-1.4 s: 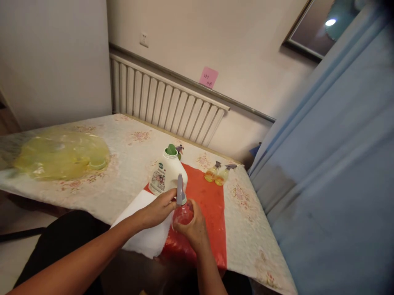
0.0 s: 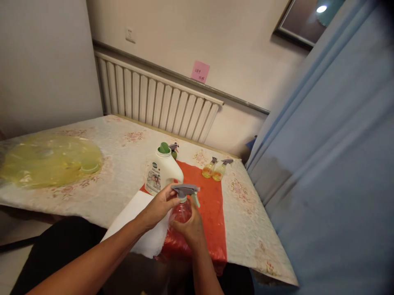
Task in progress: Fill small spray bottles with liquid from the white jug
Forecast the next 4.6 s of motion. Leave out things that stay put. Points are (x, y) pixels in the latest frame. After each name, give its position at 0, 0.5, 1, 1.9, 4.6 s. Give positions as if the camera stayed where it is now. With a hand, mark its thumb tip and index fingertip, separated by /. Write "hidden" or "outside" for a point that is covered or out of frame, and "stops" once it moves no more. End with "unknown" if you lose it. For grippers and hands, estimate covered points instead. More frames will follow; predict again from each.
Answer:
pink translucent spray bottle: (182, 212) (182, 213) (182, 213) (185, 210) (183, 159)
grey trigger spray head with tube: (185, 191) (180, 192) (179, 192) (182, 192) (185, 150)
left hand: (184, 199)/(185, 186) (185, 201)/(186, 188) (184, 200)/(185, 188) (186, 199)/(188, 183) (148, 209)/(148, 204)
right hand: (173, 220)/(184, 195) (173, 221)/(184, 199) (173, 222)/(186, 199) (177, 217)/(187, 197) (202, 169)/(212, 171)

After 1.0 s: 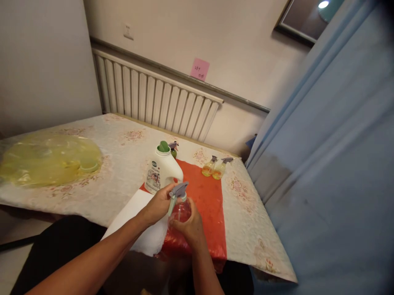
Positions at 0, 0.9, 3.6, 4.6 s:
pink translucent spray bottle: (182, 211) (184, 209) (183, 157) (183, 157)
grey trigger spray head with tube: (179, 191) (182, 190) (185, 148) (185, 148)
left hand: (184, 199)/(185, 186) (186, 198)/(188, 182) (147, 208)/(148, 203) (148, 203)/(150, 201)
right hand: (173, 220)/(185, 197) (176, 215)/(187, 196) (202, 168)/(211, 170) (205, 167)/(214, 167)

